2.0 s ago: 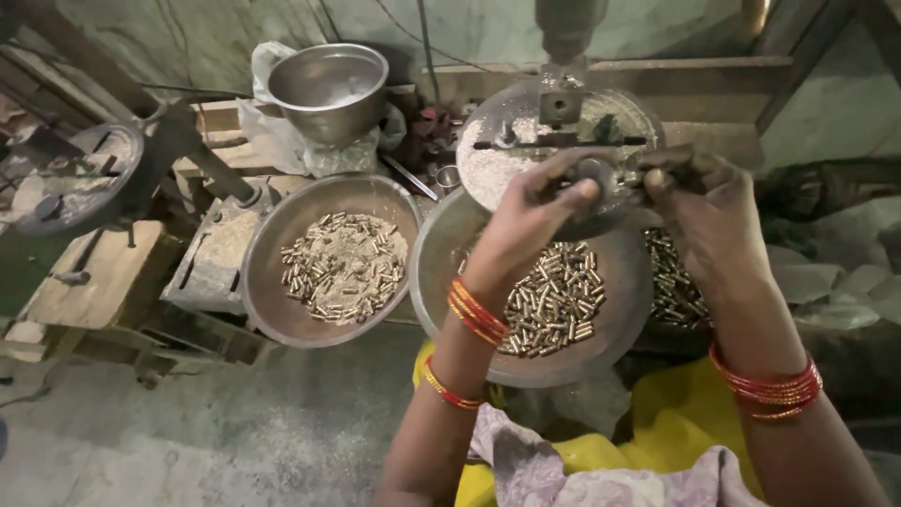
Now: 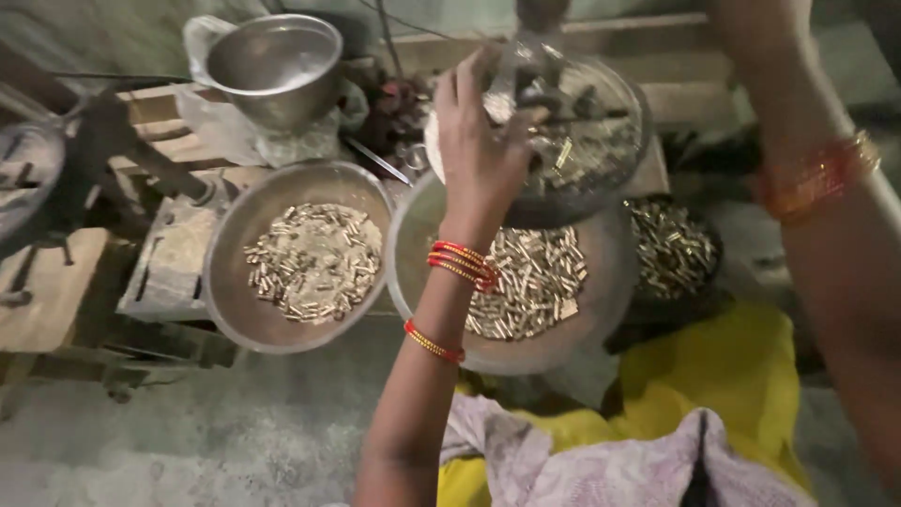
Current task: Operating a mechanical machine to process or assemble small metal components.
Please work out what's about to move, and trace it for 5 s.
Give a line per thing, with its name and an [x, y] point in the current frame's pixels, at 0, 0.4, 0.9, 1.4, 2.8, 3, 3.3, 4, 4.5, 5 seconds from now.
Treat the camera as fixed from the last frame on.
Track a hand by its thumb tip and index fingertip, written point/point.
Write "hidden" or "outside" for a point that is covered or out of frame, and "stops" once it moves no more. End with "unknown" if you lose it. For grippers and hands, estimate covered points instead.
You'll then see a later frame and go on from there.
round metal jig with knob: [535, 107] [533, 132] [528, 162] [571, 170] [556, 170] [552, 148] [522, 137] [520, 183] [537, 183] [550, 195]
small brass pin: hidden hidden hidden hidden hidden hidden hidden hidden [624, 164] [594, 174]
left hand: [530, 117]/[493, 50] [530, 142]/[544, 110] [545, 175]/[541, 139] [575, 178]/[592, 147] [534, 172]/[509, 94] [536, 165]/[511, 91] [524, 146]/[523, 106] [529, 183]/[525, 151] [544, 198]/[546, 159] [544, 197]/[563, 173]
right hand: [709, 6]/[713, 6] [661, 245]/[668, 242] [674, 217]/[674, 211] [615, 166]/[614, 143] unknown

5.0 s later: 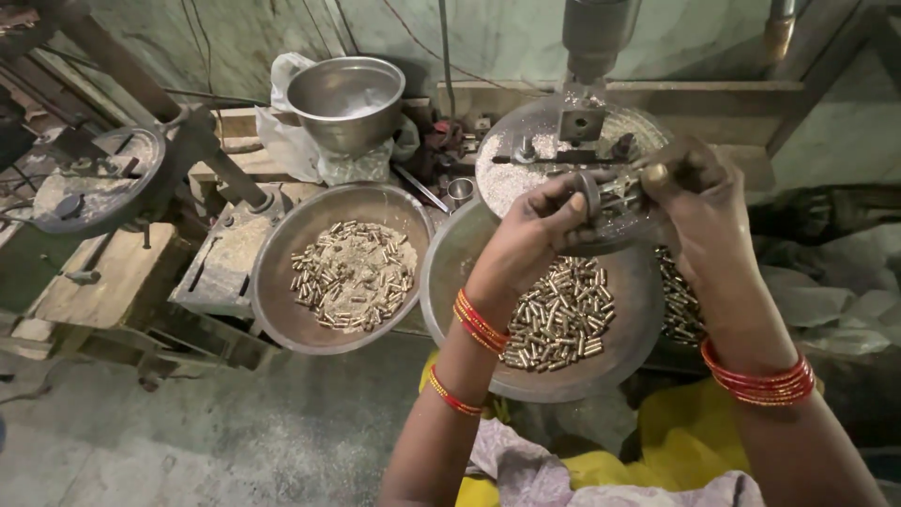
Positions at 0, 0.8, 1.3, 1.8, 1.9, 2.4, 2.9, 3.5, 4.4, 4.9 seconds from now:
round metal jig with knob: [587, 197] [568, 149] [573, 156] [564, 164] [562, 168] [553, 182] [526, 200] [591, 217] [557, 159] [564, 175]
left hand: [582, 197]/[601, 179] [554, 147]/[541, 107] [573, 165]/[542, 89] [566, 176]/[533, 123] [560, 179]/[550, 135] [548, 194]/[563, 160] [538, 216]/[535, 184] [593, 227]/[604, 196] [536, 171]/[536, 136] [567, 182]/[532, 106]
right hand: [642, 170]/[648, 168] [768, 103]/[787, 81] unknown

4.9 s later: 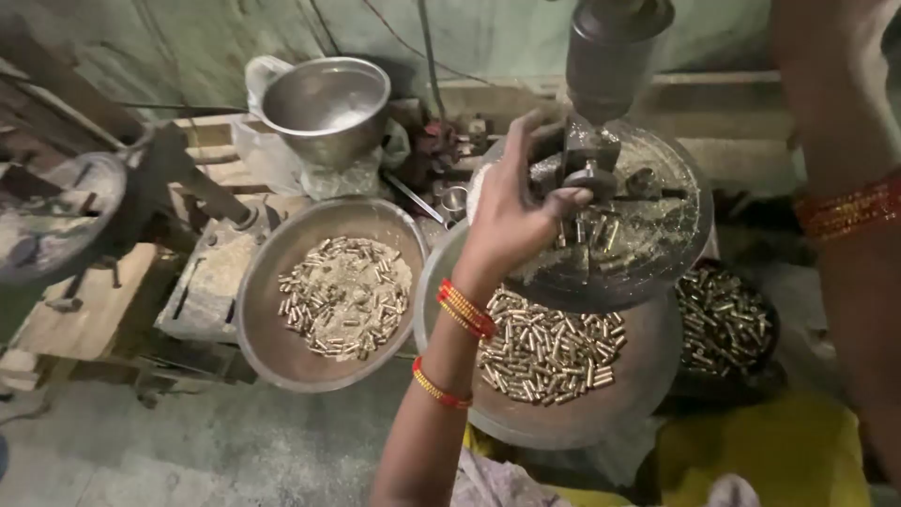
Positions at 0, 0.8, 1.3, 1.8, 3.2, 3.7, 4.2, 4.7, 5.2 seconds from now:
round metal jig with knob: [588, 183] [568, 180] [570, 204] [534, 200] [578, 162] [592, 198] [565, 164] [564, 181] [549, 222]
left hand: [591, 191]/[550, 109] [564, 189]/[577, 156] [580, 211]/[575, 176] [546, 210]/[549, 180] [554, 158]/[546, 113] [590, 203]/[558, 121] [566, 170]/[537, 116] [568, 186]/[576, 161] [560, 233]/[559, 195]

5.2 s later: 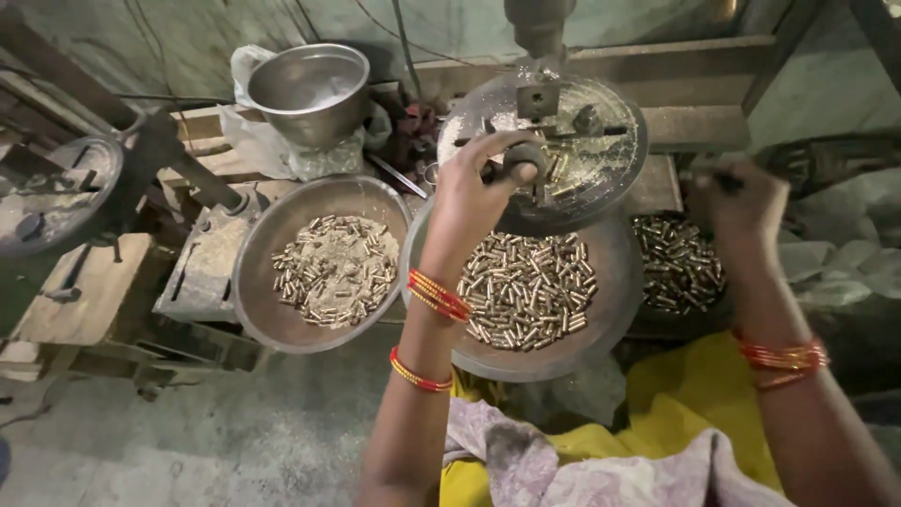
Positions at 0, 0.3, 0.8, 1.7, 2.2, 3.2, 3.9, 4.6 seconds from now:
round metal jig with knob: [524, 161] [553, 162] [532, 125] [549, 145] [523, 131] [515, 158] [571, 181] [542, 179]
small brass pin: hidden hidden hidden hidden hidden hidden [606, 173] [580, 171]
left hand: [535, 171]/[532, 134] [556, 173]/[566, 142] [534, 128]/[525, 97] [548, 151]/[515, 66] [528, 139]/[502, 91] [528, 171]/[518, 138] [570, 193]/[579, 160] [542, 186]/[553, 149]
right hand: [694, 185]/[694, 178] [608, 160]/[606, 139] [619, 164]/[611, 139] unknown

